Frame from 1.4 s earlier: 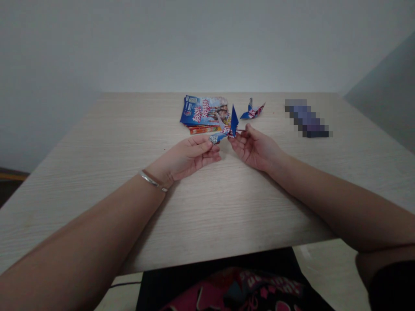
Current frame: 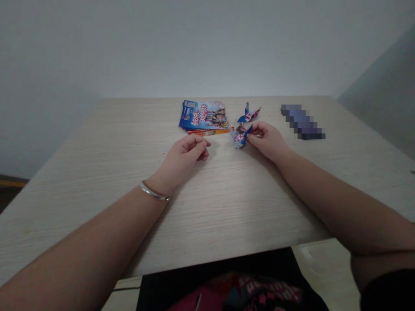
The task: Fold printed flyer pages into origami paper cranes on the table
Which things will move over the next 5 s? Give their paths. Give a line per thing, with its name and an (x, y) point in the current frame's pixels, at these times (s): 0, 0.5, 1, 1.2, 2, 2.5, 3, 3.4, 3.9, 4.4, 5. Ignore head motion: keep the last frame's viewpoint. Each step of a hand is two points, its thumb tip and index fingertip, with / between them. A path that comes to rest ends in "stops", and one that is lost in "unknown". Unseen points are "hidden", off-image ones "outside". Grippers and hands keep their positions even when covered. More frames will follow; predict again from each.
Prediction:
blue origami paper crane: (240, 136) (255, 129) (255, 122) stops
blue and orange flyer sheet: (205, 115) (205, 115) (205, 115) (205, 115) (202, 115) (205, 124) (210, 142) (218, 156) (219, 155) (217, 134) (220, 152)
left hand: (207, 144)/(208, 148) (209, 145)/(210, 148) (209, 145)/(209, 150) (208, 145)/(208, 149) (195, 145)/(197, 148) (193, 141)/(197, 141) (199, 157)/(200, 151) (212, 171)/(206, 146) (212, 161)/(207, 147) (186, 121)/(197, 125) (205, 146)/(206, 134)
right hand: (244, 136)/(245, 135) (259, 132)/(259, 129) (262, 125)/(260, 118) (264, 125)/(264, 112) (222, 138)/(215, 121) (220, 136)/(214, 124) (222, 145)/(215, 138) (228, 163)/(222, 145) (230, 154)/(224, 144) (240, 138)/(237, 140) (237, 144)/(235, 129)

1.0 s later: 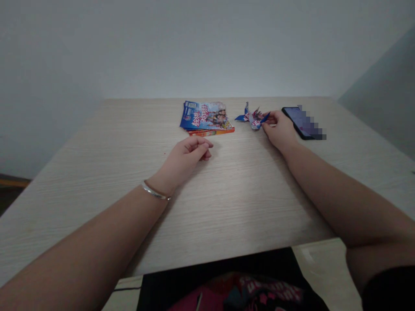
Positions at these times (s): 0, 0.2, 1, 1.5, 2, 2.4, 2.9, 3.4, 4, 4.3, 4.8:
blue and orange flyer sheet: (206, 116) (206, 116) (203, 116) (206, 124) (211, 142) (219, 156) (220, 155) (219, 134) (221, 152) (221, 157) (219, 127)
left hand: (210, 145)/(210, 150) (210, 145)/(210, 148) (196, 145)/(199, 148) (194, 140)/(199, 141) (201, 156)/(201, 151) (213, 170)/(207, 146) (213, 161)/(208, 147) (188, 121)/(199, 125) (207, 146)/(208, 133) (207, 146)/(210, 134) (191, 129)/(191, 127)
right hand: (262, 125)/(260, 118) (265, 125)/(264, 112) (223, 137)/(216, 121) (221, 135)/(215, 124) (223, 145)/(216, 138) (229, 162)/(223, 145) (231, 153)/(225, 143) (241, 138)/(238, 140) (238, 143)/(235, 129) (236, 151)/(231, 135) (243, 136)/(243, 122)

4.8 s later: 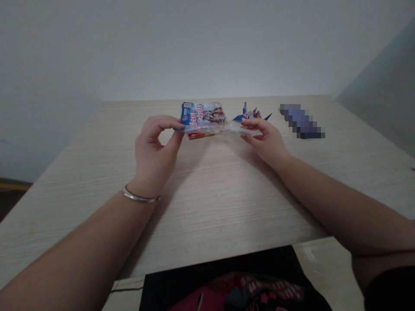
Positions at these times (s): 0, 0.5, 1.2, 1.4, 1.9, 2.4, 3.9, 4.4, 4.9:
blue and orange flyer sheet: (216, 128) (219, 153) (212, 150) (213, 150) (213, 154) (212, 152) (212, 160) (214, 159) (223, 157)
left hand: (185, 131)/(185, 130) (198, 162)/(202, 161) (205, 155)/(196, 135) (204, 154)/(200, 144) (205, 159)/(205, 144) (205, 159)/(205, 139) (204, 153)/(213, 144) (205, 155)/(211, 141) (208, 159)/(210, 155)
right hand: (238, 137)/(238, 123) (234, 159)/(226, 150) (226, 155)/(230, 158) (227, 156)/(238, 158) (228, 155)/(227, 151) (228, 152)/(222, 137) (214, 148)/(212, 146) (216, 144)/(215, 147) (225, 146)/(218, 134)

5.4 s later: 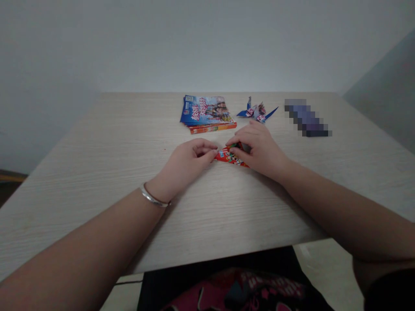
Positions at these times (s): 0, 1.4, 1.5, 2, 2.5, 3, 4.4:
blue and orange flyer sheet: (235, 156) (232, 152) (229, 153) (233, 152) (234, 151) (244, 152) (243, 152)
left hand: (218, 153)/(219, 153) (220, 155)/(221, 151) (220, 156)/(222, 152) (219, 159)/(221, 157) (215, 159)/(216, 162) (223, 177)/(227, 163) (224, 182)/(223, 164)
right hand: (230, 148)/(227, 149) (229, 143)/(221, 147) (226, 146)/(221, 149) (226, 148)/(222, 139) (234, 148)/(232, 131) (246, 142)/(252, 147) (244, 140)/(245, 142)

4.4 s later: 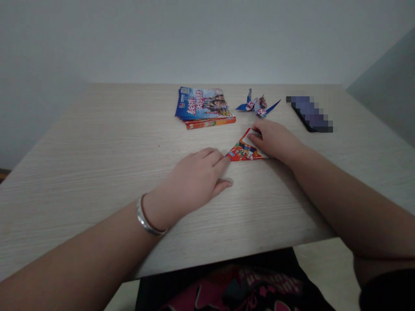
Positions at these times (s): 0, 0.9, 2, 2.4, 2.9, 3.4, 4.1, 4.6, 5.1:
blue and orange flyer sheet: (250, 149) (250, 149) (245, 153) (244, 154) (244, 154) (245, 156) (247, 153) (241, 151) (241, 151)
left hand: (230, 184)/(228, 163) (228, 190)/(228, 164) (226, 193)/(229, 164) (225, 190)/(230, 166) (225, 189)/(230, 166) (222, 173)/(224, 165) (227, 179)/(229, 168) (229, 181)/(227, 168) (230, 186)/(231, 162)
right hand: (250, 135)/(251, 138) (252, 135)/(251, 135) (236, 155)/(237, 156) (236, 155)/(237, 156) (234, 158)/(238, 157) (236, 159)/(238, 157) (242, 142)/(240, 134) (246, 140)/(248, 132) (247, 140)/(245, 138)

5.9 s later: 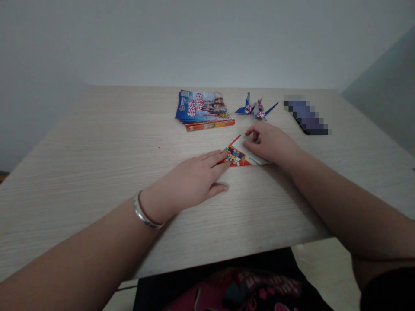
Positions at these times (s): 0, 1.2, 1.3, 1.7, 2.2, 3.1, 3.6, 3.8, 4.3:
blue and orange flyer sheet: (241, 154) (238, 154) (239, 155) (241, 157) (233, 151) (232, 150) (234, 152) (233, 150) (235, 145)
left hand: (227, 188)/(229, 164) (220, 170)/(228, 165) (222, 171)/(230, 166) (223, 172)/(232, 169) (213, 165)/(210, 157) (216, 156)/(217, 148) (216, 154)/(222, 151) (218, 153)/(221, 155) (216, 156)/(215, 144)
right hand: (245, 143)/(246, 137) (242, 145)/(247, 142) (244, 146)/(247, 143) (242, 149)/(244, 142) (236, 141)/(238, 134) (237, 137)/(240, 134) (234, 141)/(237, 143) (234, 142)/(235, 140) (238, 131)/(239, 137)

